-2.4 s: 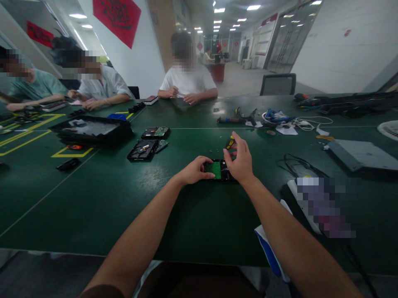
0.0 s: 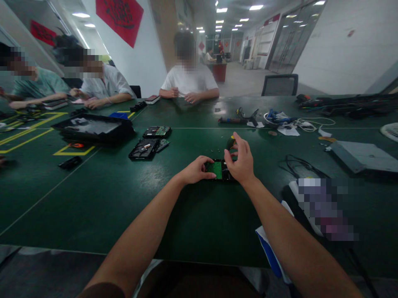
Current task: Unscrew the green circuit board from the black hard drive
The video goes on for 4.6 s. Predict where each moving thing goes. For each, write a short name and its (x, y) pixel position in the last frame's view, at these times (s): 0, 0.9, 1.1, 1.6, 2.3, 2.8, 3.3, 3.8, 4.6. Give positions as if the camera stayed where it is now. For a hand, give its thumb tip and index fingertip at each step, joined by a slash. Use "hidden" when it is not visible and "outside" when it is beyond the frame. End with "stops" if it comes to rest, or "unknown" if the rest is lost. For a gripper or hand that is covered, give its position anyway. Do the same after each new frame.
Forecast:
yellow and black screwdriver: (229, 147) (230, 148) (232, 147) (236, 152) (241, 157) (243, 161) stops
left hand: (215, 177)/(215, 162) (215, 176)/(214, 162) (215, 177)/(214, 162) (215, 170)/(213, 159) (209, 153)/(210, 152) (211, 150)/(213, 149) stops

